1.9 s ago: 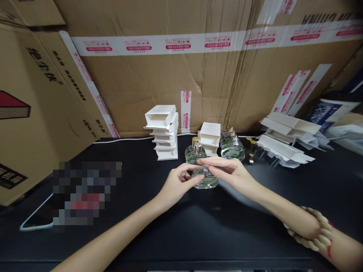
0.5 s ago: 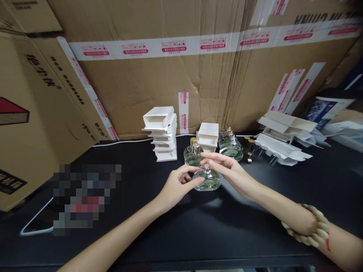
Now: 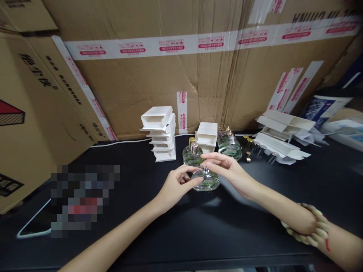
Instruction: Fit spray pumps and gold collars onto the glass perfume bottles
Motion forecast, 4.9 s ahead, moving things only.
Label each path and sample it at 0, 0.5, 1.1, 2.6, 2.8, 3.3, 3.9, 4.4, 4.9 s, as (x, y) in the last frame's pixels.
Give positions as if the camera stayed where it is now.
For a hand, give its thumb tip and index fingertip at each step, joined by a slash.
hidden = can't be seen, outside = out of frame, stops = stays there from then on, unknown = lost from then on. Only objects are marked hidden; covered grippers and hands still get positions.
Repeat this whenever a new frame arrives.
silver cylindrical bottle cap: hidden hidden hidden hidden hidden (218, 147) (205, 168) (205, 170) (205, 171)
left hand: (202, 179)/(200, 172) (202, 180)/(200, 172) (202, 180)/(199, 172) (187, 165)/(189, 171) stops
right hand: (206, 165)/(200, 158) (205, 166)/(202, 165) (205, 166)/(200, 165) (267, 153)/(260, 150) (260, 153)/(254, 152) (222, 147)/(219, 142) (207, 170)/(198, 161) (205, 181)/(199, 166) (206, 185)/(198, 166)

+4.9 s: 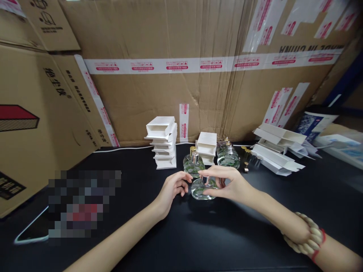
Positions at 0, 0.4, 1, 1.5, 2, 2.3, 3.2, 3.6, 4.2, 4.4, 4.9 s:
oval glass perfume bottle: (204, 190) (198, 185) (197, 176) (196, 175) (191, 174) (191, 173) (191, 171) (191, 170) (190, 169) (191, 168) (189, 164)
silver cylindrical bottle cap: (205, 179) (199, 173) (198, 165) (197, 165) (192, 164) (192, 163) (192, 160) (192, 160) (191, 159) (191, 157) (189, 154)
left hand: (187, 175)/(190, 181) (184, 173)/(185, 178) (191, 182)/(182, 165) (190, 179)/(181, 164) (189, 176)/(179, 161) (190, 176)/(178, 160) (185, 173)/(177, 160) (184, 172)/(177, 163) (185, 173)/(178, 163) (185, 172)/(177, 160) (180, 170)/(175, 168)
right hand: (206, 194)/(198, 174) (206, 194)/(197, 164) (205, 182)/(202, 160) (206, 181)/(200, 162) (203, 181)/(197, 161) (201, 182)/(197, 160) (202, 178)/(204, 170) (207, 175)/(207, 169) (202, 186)/(198, 180) (203, 186)/(197, 180) (205, 183)/(199, 178)

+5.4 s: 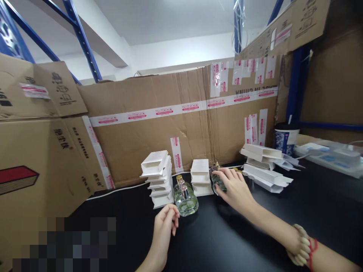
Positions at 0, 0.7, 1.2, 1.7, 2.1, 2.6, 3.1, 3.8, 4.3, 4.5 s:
oval glass perfume bottle: (221, 184) (218, 190) (211, 205) (205, 213) (195, 220) stops
left hand: (177, 207)/(177, 215) (184, 217)/(189, 222) (187, 220)/(191, 206) (183, 210)/(187, 206) (183, 212)/(188, 212) (180, 210)/(186, 210) (181, 209)/(187, 209) (181, 211)/(188, 211) stops
right hand: (218, 183)/(214, 174) (211, 191)/(208, 182) (204, 207)/(197, 193) (206, 220)/(197, 192) (201, 230)/(193, 213) (213, 191)/(216, 197) (234, 178)/(235, 179) (234, 184)/(234, 185) stops

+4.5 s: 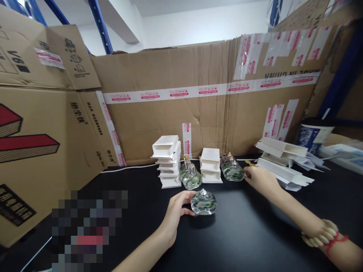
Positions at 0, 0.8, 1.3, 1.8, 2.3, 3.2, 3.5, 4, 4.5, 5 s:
oval glass perfume bottle: (204, 204) (204, 204) (209, 209) stops
small silver pump collar: hidden (213, 184) (210, 193) stops
left hand: (192, 195)/(198, 196) (202, 206)/(204, 197) (210, 211)/(211, 197) (210, 212)/(209, 193) (207, 209)/(206, 197) (209, 207)/(205, 198) (209, 206)/(205, 198) (208, 207)/(205, 198) (207, 210)/(208, 197) (206, 210)/(211, 192)
right hand: (247, 175)/(246, 177) (216, 187)/(211, 182) (216, 194)/(208, 191) (212, 200)/(207, 196) (212, 200)/(206, 195) (212, 202)/(209, 196) stops

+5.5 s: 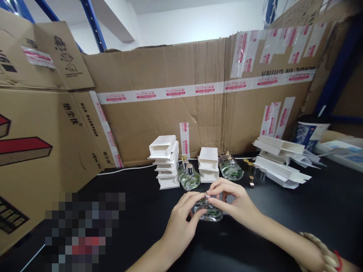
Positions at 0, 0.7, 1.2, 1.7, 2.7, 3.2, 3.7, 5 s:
right hand: (210, 201)/(208, 198) (211, 200)/(207, 197) (210, 200)/(205, 196) (210, 200)/(205, 196) (210, 202)/(207, 200) (209, 205)/(203, 191) (208, 197)/(205, 198) (209, 196)/(204, 197)

